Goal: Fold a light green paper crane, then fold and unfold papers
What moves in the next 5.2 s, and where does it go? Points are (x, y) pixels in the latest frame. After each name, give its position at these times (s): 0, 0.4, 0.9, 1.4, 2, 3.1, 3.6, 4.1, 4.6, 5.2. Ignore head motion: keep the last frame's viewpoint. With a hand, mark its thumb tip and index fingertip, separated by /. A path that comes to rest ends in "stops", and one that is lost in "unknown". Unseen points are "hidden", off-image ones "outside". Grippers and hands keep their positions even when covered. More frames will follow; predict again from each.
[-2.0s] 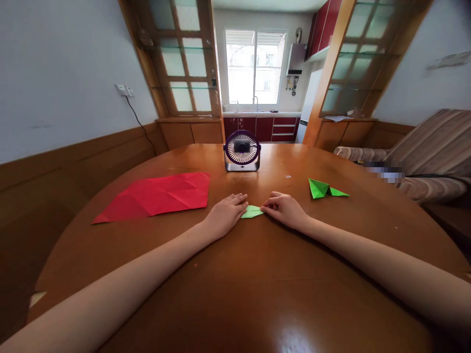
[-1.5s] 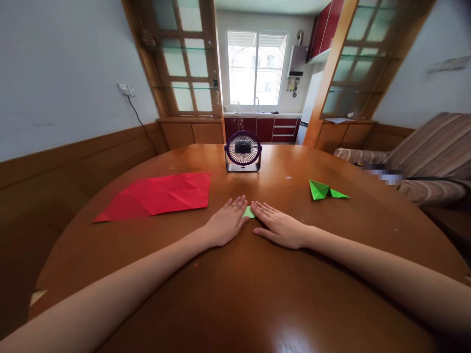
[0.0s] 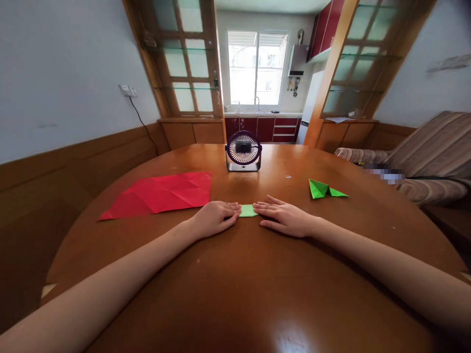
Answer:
light green paper crane: (248, 211) (246, 211) (249, 210) (250, 208) (245, 201) (248, 199) (247, 196) (246, 201) (247, 198) (248, 197)
left hand: (239, 217)/(245, 216) (241, 219)/(249, 214) (239, 215)/(246, 215) (244, 213)/(245, 208) (239, 198)/(232, 186) (242, 196)/(239, 198) (231, 194)/(232, 194) (239, 197)/(240, 193) (237, 194)/(240, 194) (231, 195)/(234, 195)
right hand: (263, 227)/(251, 211) (256, 228)/(245, 212) (267, 221)/(262, 216) (270, 205)/(264, 207) (261, 195)/(257, 207) (258, 202)/(272, 209) (264, 197)/(274, 205) (262, 202)/(269, 202) (265, 197)/(264, 188) (270, 196)/(270, 190)

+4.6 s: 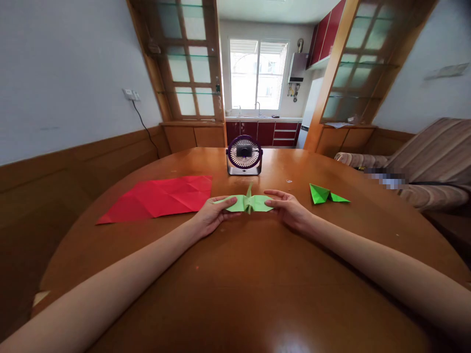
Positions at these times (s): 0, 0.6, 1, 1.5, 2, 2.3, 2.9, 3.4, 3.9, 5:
light green paper crane: (248, 203) (249, 202) (255, 197) (272, 203) (265, 199) (267, 199) (270, 214) (270, 200) (266, 207) (269, 200)
left hand: (237, 199)/(241, 198) (232, 199)/(234, 199) (230, 198)/(232, 195) (252, 191)/(250, 192) (259, 181)/(259, 177) (258, 190)/(267, 190) (267, 205)/(269, 200) (261, 179)/(252, 186) (266, 201)/(254, 202) (269, 193)/(265, 199)
right hand: (266, 202)/(265, 192) (271, 201)/(271, 195) (281, 192)/(281, 188) (297, 197)/(296, 193) (283, 205)/(285, 203) (279, 203)/(281, 206) (273, 197)/(271, 195) (273, 193)/(276, 196) (271, 199)/(273, 200) (266, 203)/(264, 206)

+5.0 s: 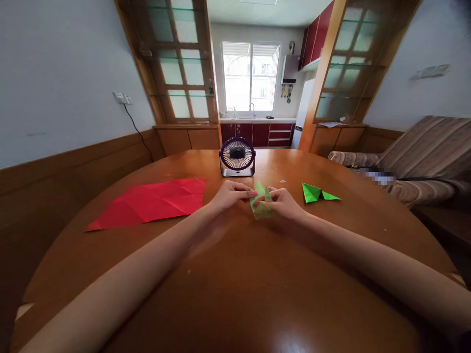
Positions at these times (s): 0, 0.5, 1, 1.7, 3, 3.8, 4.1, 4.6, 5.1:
left hand: (259, 194)/(256, 200) (257, 188)/(256, 192) (246, 178)/(248, 182) (255, 202)/(257, 206) (233, 192)/(237, 195) (251, 194)/(255, 195) (252, 199)/(254, 198) (251, 194)/(250, 197) (254, 198)/(254, 197)

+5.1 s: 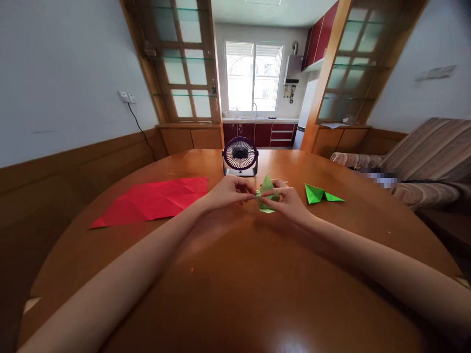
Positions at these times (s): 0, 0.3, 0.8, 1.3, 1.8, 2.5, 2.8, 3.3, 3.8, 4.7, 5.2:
light green paper crane: (266, 196) (266, 201) (268, 203) (265, 213) (267, 215) (260, 202) (262, 201) (291, 182) (306, 185) stops
left hand: (257, 198)/(257, 197) (254, 200)/(257, 200) (258, 200)/(253, 196) (260, 202)/(253, 198) (261, 202)/(253, 198) (248, 194)/(252, 193) (250, 190)/(251, 188) (256, 200)/(259, 198) (267, 217)/(267, 218) (255, 198)/(253, 197) (201, 206)/(188, 206)
right hand: (259, 199)/(256, 198) (258, 200)/(256, 199) (258, 201)/(257, 202) (258, 202)/(258, 201) (258, 202)/(258, 202) (269, 184)/(265, 183) (266, 197)/(269, 201) (294, 178)/(300, 179) (305, 181)/(313, 180) (322, 156)/(324, 164) (261, 210)/(265, 215)

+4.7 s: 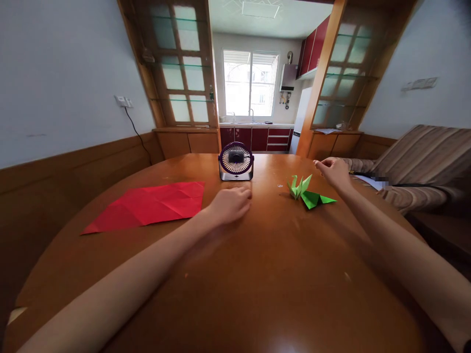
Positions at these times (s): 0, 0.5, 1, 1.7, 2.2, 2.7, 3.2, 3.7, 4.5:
red paper sheet: (150, 205) (142, 204) (157, 209) (210, 210) (220, 214) (215, 217) (218, 218) (224, 210) (226, 208)
left hand: (249, 202)/(248, 202) (196, 211)/(183, 210) (214, 214)/(213, 212) (236, 234)/(244, 227) (206, 206)/(200, 194) (222, 221)/(223, 208) (222, 252)/(233, 214) (225, 237)/(233, 231) (217, 230)/(223, 232)
right hand: (315, 162)/(317, 169) (256, 214)/(260, 219) (256, 216)/(258, 219) (255, 219)/(245, 218) (254, 221)/(247, 219) (252, 224)/(251, 222) (252, 222)/(248, 212) (271, 205)/(265, 205) (280, 203)/(274, 204)

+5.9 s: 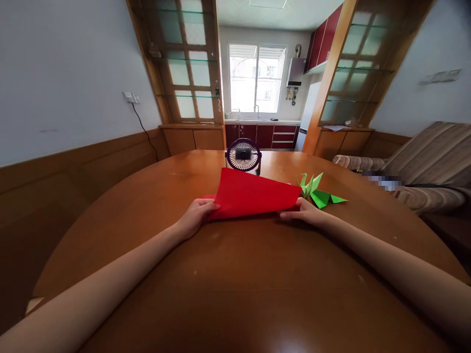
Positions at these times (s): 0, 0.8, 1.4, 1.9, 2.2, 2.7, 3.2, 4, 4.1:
red paper sheet: (250, 195) (248, 201) (254, 227) (257, 231) (256, 232) (251, 228) (250, 235) stops
left hand: (223, 207)/(224, 214) (229, 208)/(218, 193) (233, 220)/(231, 197) (242, 229)/(245, 218) (246, 235)/(249, 224) (238, 213)/(236, 205) (239, 217)/(237, 217) (236, 215)/(236, 214) (236, 215)/(236, 213)
right hand: (282, 217)/(278, 215) (274, 201)/(275, 190) (276, 210)/(271, 204) (273, 209)/(270, 201) (266, 209)/(266, 203) (263, 203)/(261, 187) (262, 200)/(261, 202) stops

